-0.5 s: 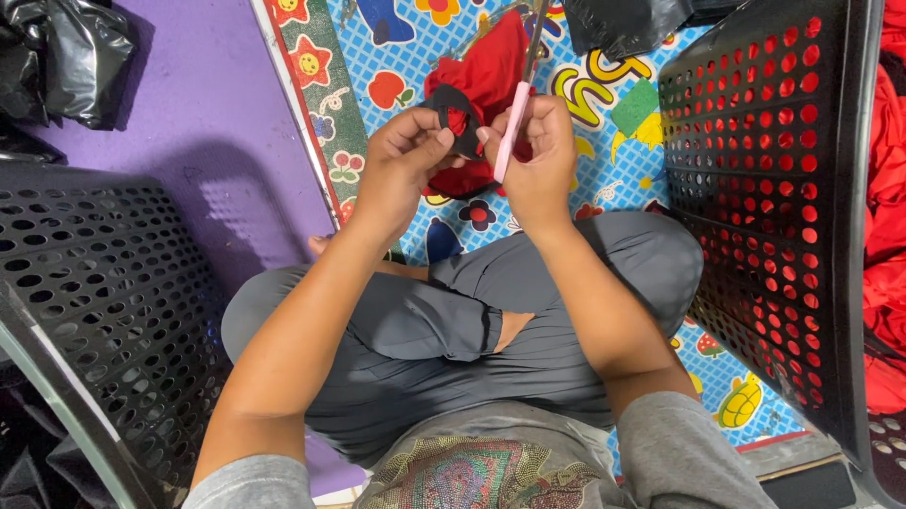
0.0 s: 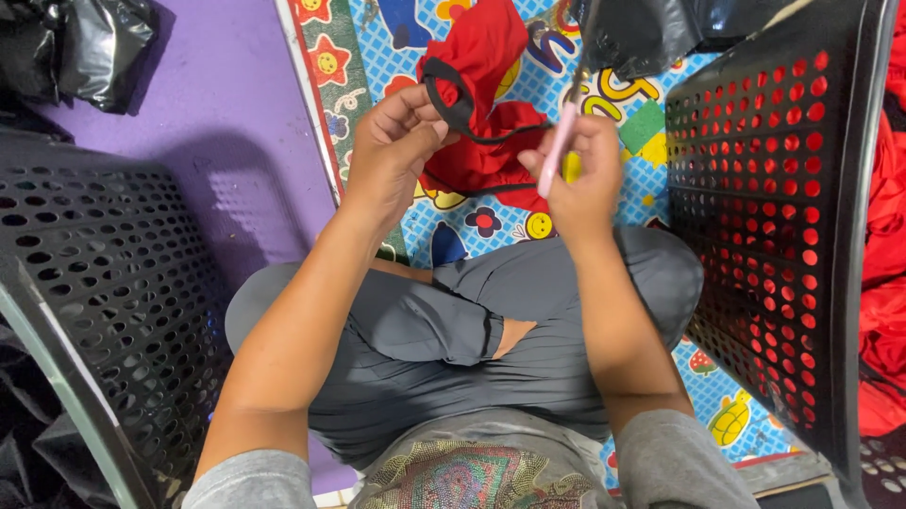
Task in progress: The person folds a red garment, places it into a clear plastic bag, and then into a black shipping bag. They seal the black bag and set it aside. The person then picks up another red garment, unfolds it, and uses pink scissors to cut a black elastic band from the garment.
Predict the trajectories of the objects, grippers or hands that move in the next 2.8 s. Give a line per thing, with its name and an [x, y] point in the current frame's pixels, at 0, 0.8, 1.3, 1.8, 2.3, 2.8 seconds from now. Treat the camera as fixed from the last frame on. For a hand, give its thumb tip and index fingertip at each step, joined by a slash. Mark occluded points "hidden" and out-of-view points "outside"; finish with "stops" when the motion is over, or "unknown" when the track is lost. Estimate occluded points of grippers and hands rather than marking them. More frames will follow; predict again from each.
red garment with black trim: [478, 96] [426, 71] [419, 62] [410, 57] [404, 52] [401, 51]
pink-handled scissors: [569, 107] [502, 142] [495, 140] stops
left hand: [443, 125]/[450, 97] [421, 115]/[395, 44] [417, 110]/[397, 48] [417, 106]/[390, 48] stops
right hand: [518, 155]/[559, 133] [500, 192]/[539, 169] [527, 183]/[528, 165] [509, 181]/[526, 165] [531, 174]/[532, 166] [500, 179]/[525, 163]

